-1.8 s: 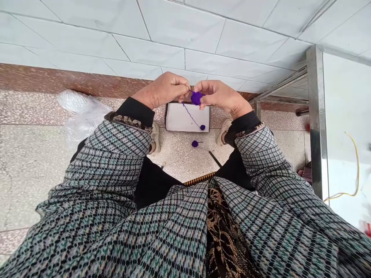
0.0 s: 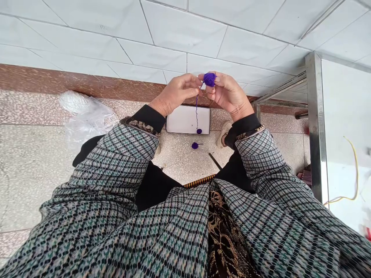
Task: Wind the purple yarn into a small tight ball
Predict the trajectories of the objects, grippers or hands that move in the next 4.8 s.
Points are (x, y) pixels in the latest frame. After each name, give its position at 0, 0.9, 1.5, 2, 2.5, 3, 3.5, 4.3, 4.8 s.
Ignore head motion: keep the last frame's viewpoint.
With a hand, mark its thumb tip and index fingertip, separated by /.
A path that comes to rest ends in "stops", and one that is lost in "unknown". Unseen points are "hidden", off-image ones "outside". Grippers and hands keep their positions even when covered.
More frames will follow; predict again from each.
larger purple yarn ball: (209, 80) (215, 76) (223, 68) (210, 83) (201, 103) (202, 96) (205, 76) (210, 73) (212, 74)
left hand: (197, 92)/(200, 87) (200, 90)/(198, 95) (204, 109)/(198, 112) (189, 93)/(189, 96) (193, 100)/(192, 103) (196, 104)/(195, 108) (195, 106)/(195, 111) (198, 108)/(194, 112) (192, 98)/(192, 102)
right hand: (199, 72)/(204, 77) (205, 66)/(214, 77) (219, 69)/(227, 68) (202, 85)/(208, 78) (201, 107)/(201, 98) (200, 100)/(199, 94) (197, 78)/(207, 76) (199, 76)/(210, 74) (200, 77)/(211, 72)

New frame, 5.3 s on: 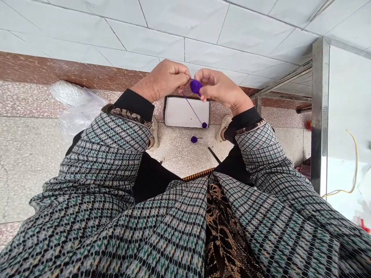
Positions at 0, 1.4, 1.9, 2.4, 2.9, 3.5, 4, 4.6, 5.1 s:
larger purple yarn ball: (196, 86) (196, 88) (196, 94) (214, 55) (197, 80) (189, 87) (191, 88) (196, 73) (190, 88)
left hand: (183, 83)/(185, 87) (184, 83)/(184, 88) (189, 89)/(190, 94) (193, 93)/(192, 100) (181, 80)/(180, 84) (179, 83)/(176, 89) (188, 96)/(183, 101) (187, 89)/(185, 96) (182, 82)/(179, 88)
right hand: (196, 95)/(199, 80) (195, 95)/(196, 83) (197, 101)/(196, 90) (204, 54)/(217, 57) (191, 89)/(194, 75) (186, 96)/(189, 84) (191, 95)/(190, 85) (187, 76)/(192, 69) (191, 96)/(190, 84)

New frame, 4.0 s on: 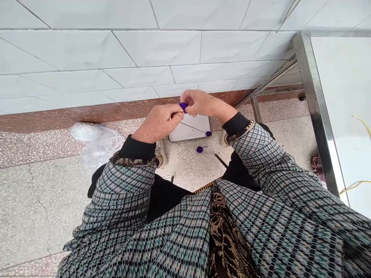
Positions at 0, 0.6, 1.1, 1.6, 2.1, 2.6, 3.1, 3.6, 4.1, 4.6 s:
larger purple yarn ball: (183, 107) (183, 95) (182, 107) (188, 89) (193, 95) (182, 102) (186, 110) (188, 97) (191, 80) (193, 80)
left hand: (181, 115)/(177, 120) (180, 109)/(179, 115) (174, 104)/(172, 110) (188, 111)/(188, 116) (188, 110)/(188, 116) (180, 101)/(178, 107) unknown
right hand: (185, 112)/(181, 105) (176, 99)/(179, 92) (185, 113)/(181, 105) (186, 88)/(185, 85) (193, 100)/(191, 94) (177, 104)/(181, 97) (186, 113)/(186, 106) (185, 102)/(188, 95) (188, 84)/(192, 80) (185, 84)/(187, 75)

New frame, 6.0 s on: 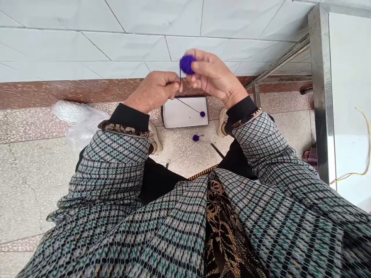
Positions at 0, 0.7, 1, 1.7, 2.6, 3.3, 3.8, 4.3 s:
larger purple yarn ball: (187, 64) (189, 56) (189, 89) (189, 89) hidden (186, 98) (190, 54) (189, 64)
left hand: (182, 88)/(177, 94) (184, 94)/(184, 101) (183, 93)/(183, 100) (184, 94)/(182, 100) (180, 93)/(181, 98) (183, 87)/(178, 93) (187, 96)/(187, 102) (177, 86)/(178, 91)
right hand: (180, 66)/(184, 58) (184, 59)/(188, 55) (182, 91)/(186, 84) (182, 94)/(186, 86) unknown

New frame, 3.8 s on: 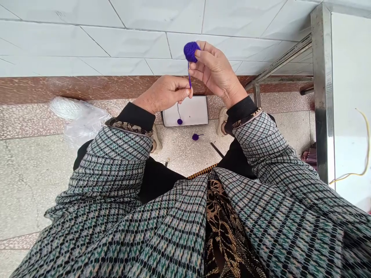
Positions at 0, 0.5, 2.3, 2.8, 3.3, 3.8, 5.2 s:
larger purple yarn ball: (191, 52) (190, 62) (185, 92) (192, 64) (190, 62) (187, 92) (186, 92)
left hand: (188, 94)/(188, 100) (178, 84)/(179, 90) unknown
right hand: (186, 54)/(195, 48) (184, 67)/(188, 59) (184, 94)/(186, 84) (188, 67)/(195, 60) (185, 63)/(189, 54) (182, 94)/(185, 90) (183, 97)/(187, 88)

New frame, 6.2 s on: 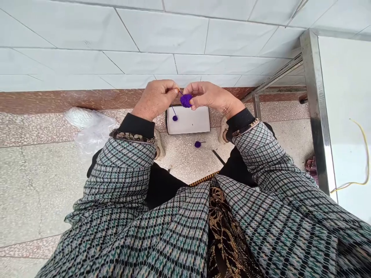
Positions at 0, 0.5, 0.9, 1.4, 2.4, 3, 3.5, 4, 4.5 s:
larger purple yarn ball: (186, 100) (185, 93) (200, 76) (188, 103) (190, 102) (189, 107) (192, 77) (195, 78) (190, 104)
left hand: (176, 93)/(176, 98) (191, 113)/(189, 120) (182, 93)/(178, 101) (176, 92)/(175, 99) (186, 100)/(183, 106) (183, 98)/(182, 104) (192, 108)/(188, 114) unknown
right hand: (185, 106)/(186, 96) (185, 97)/(187, 89) (194, 78)/(193, 68) (190, 107)/(185, 97) (188, 104)/(188, 95) (188, 109)/(188, 99) (189, 80)/(192, 70) (187, 83)/(190, 75) (187, 109)/(188, 101)

